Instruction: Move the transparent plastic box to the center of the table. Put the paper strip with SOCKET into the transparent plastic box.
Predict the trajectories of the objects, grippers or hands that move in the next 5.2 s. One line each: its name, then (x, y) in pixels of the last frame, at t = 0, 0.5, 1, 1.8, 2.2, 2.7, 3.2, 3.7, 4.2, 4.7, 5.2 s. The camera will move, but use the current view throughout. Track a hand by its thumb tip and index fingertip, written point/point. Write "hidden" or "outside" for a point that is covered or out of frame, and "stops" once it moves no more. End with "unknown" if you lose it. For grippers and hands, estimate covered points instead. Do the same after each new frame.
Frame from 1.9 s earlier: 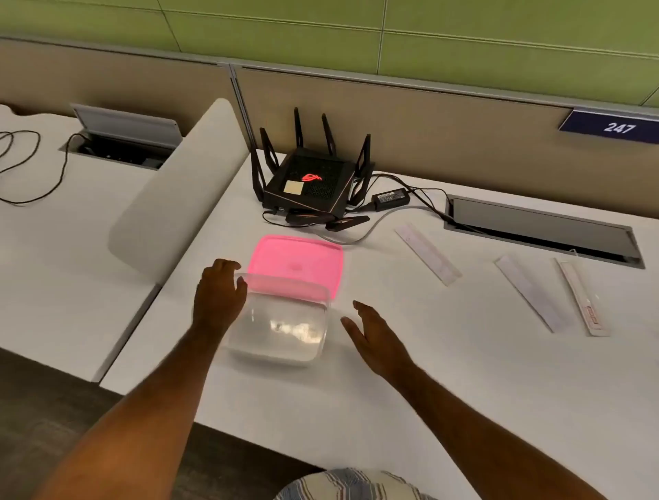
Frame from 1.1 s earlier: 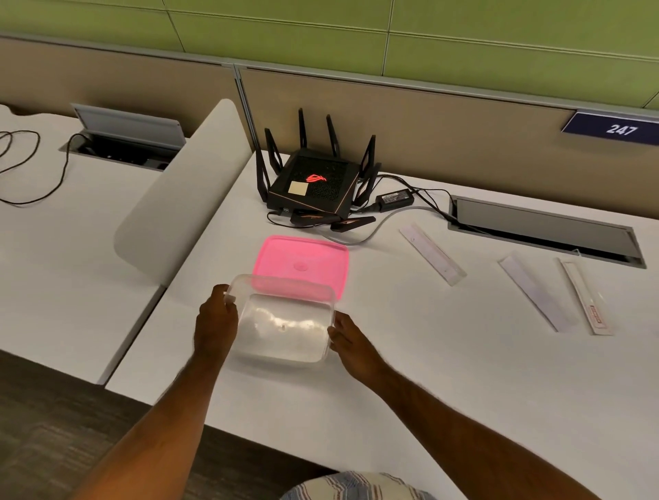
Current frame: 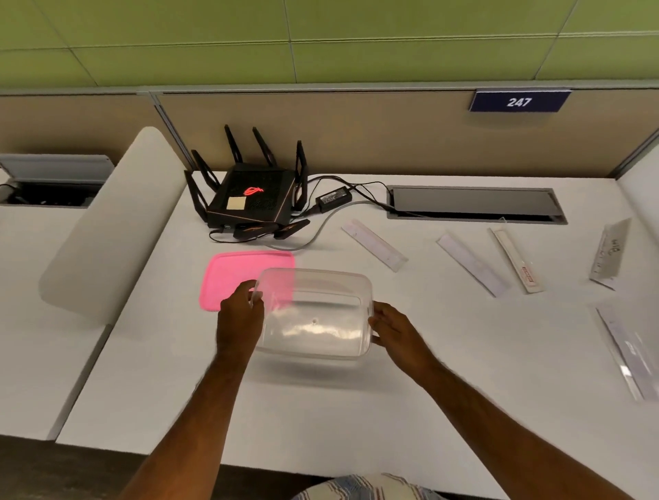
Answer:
transparent plastic box: (313, 313) (382, 316) (427, 338) (428, 354) stops
SOCKET paper strip: (374, 244) (374, 244) (374, 244) (374, 244) (374, 244) (374, 244) (374, 244) (373, 246) (373, 243) (385, 243) (400, 251)
left hand: (259, 294)/(258, 284) (329, 293)/(328, 281) (376, 317)/(376, 309) (382, 336)/(377, 326) (380, 315)/(369, 308) (352, 232)/(351, 222) (358, 231)/(353, 216) (355, 232)/(344, 216) (358, 231)/(349, 214) (360, 234)/(360, 208) (373, 252)/(371, 218)
right hand: (374, 321)/(364, 309) (449, 326)/(437, 312) (500, 349)/(490, 335) (501, 367)/(496, 347) (498, 326)/(497, 326) (440, 244)/(439, 244) (410, 259)/(418, 256) (400, 258)/(403, 256) (404, 249)/(403, 256) (419, 243)/(415, 243) (448, 248)/(434, 249)

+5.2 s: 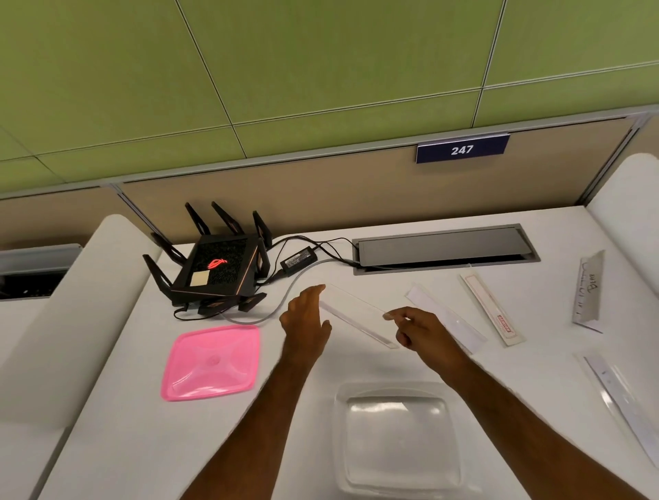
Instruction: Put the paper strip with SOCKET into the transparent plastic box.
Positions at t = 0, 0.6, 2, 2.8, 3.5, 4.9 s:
SOCKET paper strip: (358, 318) (374, 341) (390, 360) (396, 366) (401, 416) (402, 423)
left hand: (328, 324)/(322, 288) (337, 342)/(334, 306) (362, 384)/(348, 347) (366, 389)/(353, 351) (369, 448)/(359, 406) (351, 419)/(357, 424)
right hand: (399, 317)/(385, 319) (428, 343)/(408, 344) (440, 382)/(442, 335) (443, 387)/(447, 346) (447, 439)/(443, 399) (480, 439)/(463, 441)

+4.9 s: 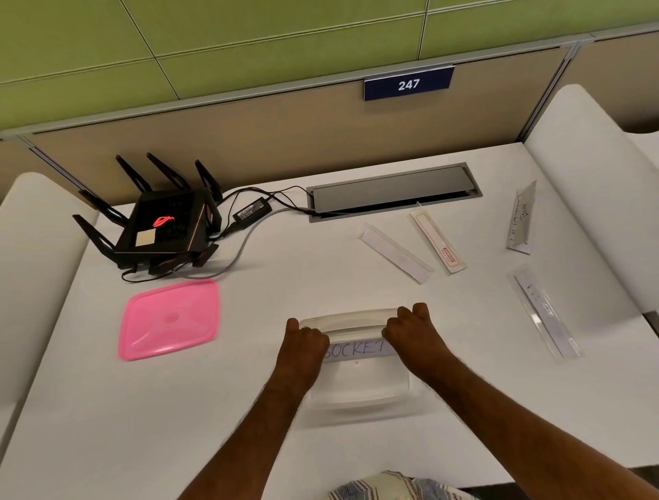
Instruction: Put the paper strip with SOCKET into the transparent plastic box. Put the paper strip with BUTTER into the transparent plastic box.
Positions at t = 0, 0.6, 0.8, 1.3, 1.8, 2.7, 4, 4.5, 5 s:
BUTTER paper strip: (396, 254) (396, 254) (396, 254) (396, 254) (396, 247) (396, 247) (354, 287) (346, 295) (348, 295)
left hand: (311, 351)/(317, 355) (342, 318)/(336, 322) (345, 296)/(343, 289) (366, 254)/(355, 234) (372, 251)/(356, 225) (369, 252)/(359, 219) (316, 280)/(316, 238) (313, 308)/(308, 267) (324, 313)/(310, 275)
right hand: (424, 351)/(409, 354) (389, 309)/(390, 310) (406, 288)/(409, 285) (423, 283)/(433, 270) (421, 273)/(426, 269) (430, 258)/(428, 267) (401, 287)/(394, 294) (402, 276)/(388, 277) (389, 309)/(388, 272)

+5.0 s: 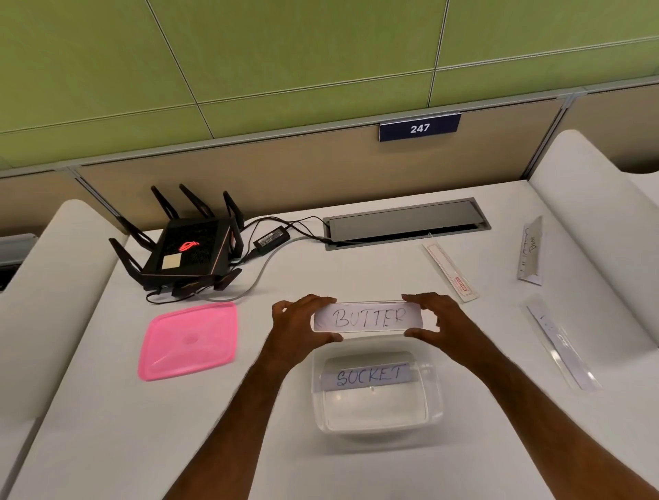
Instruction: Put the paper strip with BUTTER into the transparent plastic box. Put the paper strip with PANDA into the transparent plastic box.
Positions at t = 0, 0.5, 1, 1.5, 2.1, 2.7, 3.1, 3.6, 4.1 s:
BUTTER paper strip: (368, 318) (368, 318) (370, 325) (376, 362) (379, 396) (380, 404) (378, 407) stops
left hand: (344, 335)/(331, 299) (344, 338)/(328, 302) (346, 347)/(332, 311) (350, 389)/(340, 348) (351, 422)/(340, 382) (352, 404)/(344, 388) (345, 405)/(341, 393) (364, 387)/(359, 375) (393, 322)/(392, 313)
right hand: (407, 333)/(405, 298) (407, 332)/(405, 298) (410, 339)/(407, 303) (414, 373)/(409, 336) (416, 404)/(412, 379) (419, 391)/(415, 387) (420, 402)/(419, 397) (405, 387)/(406, 381) (444, 333)/(445, 328)

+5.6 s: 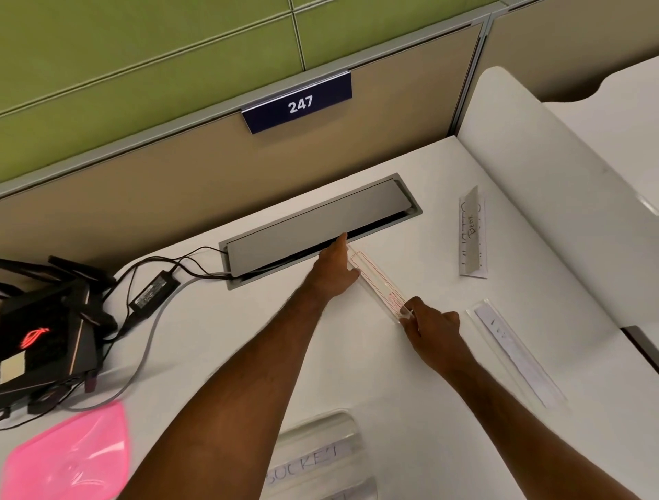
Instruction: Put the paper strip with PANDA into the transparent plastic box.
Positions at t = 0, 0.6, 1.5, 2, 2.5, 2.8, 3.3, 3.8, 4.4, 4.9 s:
PANDA paper strip: (379, 282) (369, 291) (332, 397) (302, 436) (283, 474) (276, 486) outside (278, 491) (278, 489) outside
left hand: (360, 272)/(344, 236) (341, 287)/(332, 240) (298, 393)/(268, 337) (262, 433)/(236, 376) (233, 470)/(213, 415) outside/(213, 458) outside/(217, 475) outside/(223, 481) outside/(223, 482) outside
right hand: (406, 318)/(408, 313) (403, 320)/(403, 318) (389, 395)/(374, 415) (362, 421)/(343, 441) (342, 454)/(334, 473) (338, 454)/(321, 458) outside/(322, 456) (340, 494)/(323, 444) (338, 490)/(322, 441) outside/(335, 461)

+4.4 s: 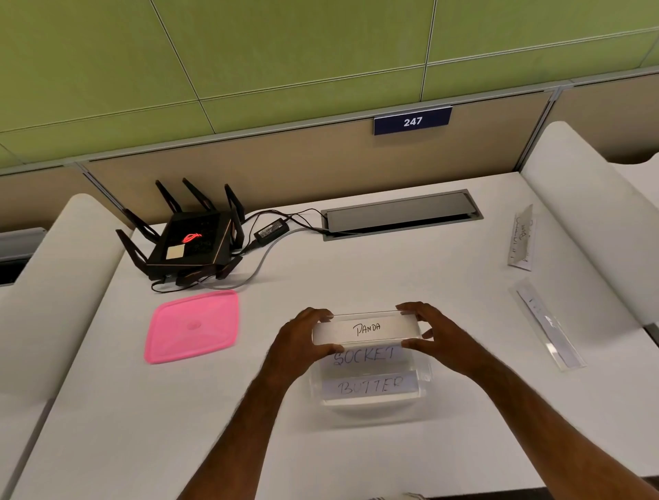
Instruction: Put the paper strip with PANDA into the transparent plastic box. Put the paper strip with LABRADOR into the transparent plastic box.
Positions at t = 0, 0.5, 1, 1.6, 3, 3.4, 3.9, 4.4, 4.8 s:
PANDA paper strip: (367, 329) (372, 351) (373, 375) (374, 384) (400, 379) stops
LABRADOR paper strip: (548, 325) (548, 325) (548, 325) (548, 325) (548, 325) (548, 325) (547, 320) (537, 314) (515, 298)
left hand: (344, 350)/(331, 317) (353, 381)/(330, 349) (347, 388)/(333, 366) (342, 379)/(330, 379) (470, 312)/(469, 286) (518, 306)/(510, 274) (531, 306)/(523, 272) (520, 303)/(516, 265) (491, 291)/(493, 248)
right hand: (405, 342)/(400, 309) (407, 359)/(403, 332) (411, 373)/(406, 356) (416, 371)/(408, 368) (521, 335)/(528, 321) (565, 347)/(582, 332) (571, 351)/(571, 350) (575, 337)/(568, 341) (557, 317)/(549, 325)

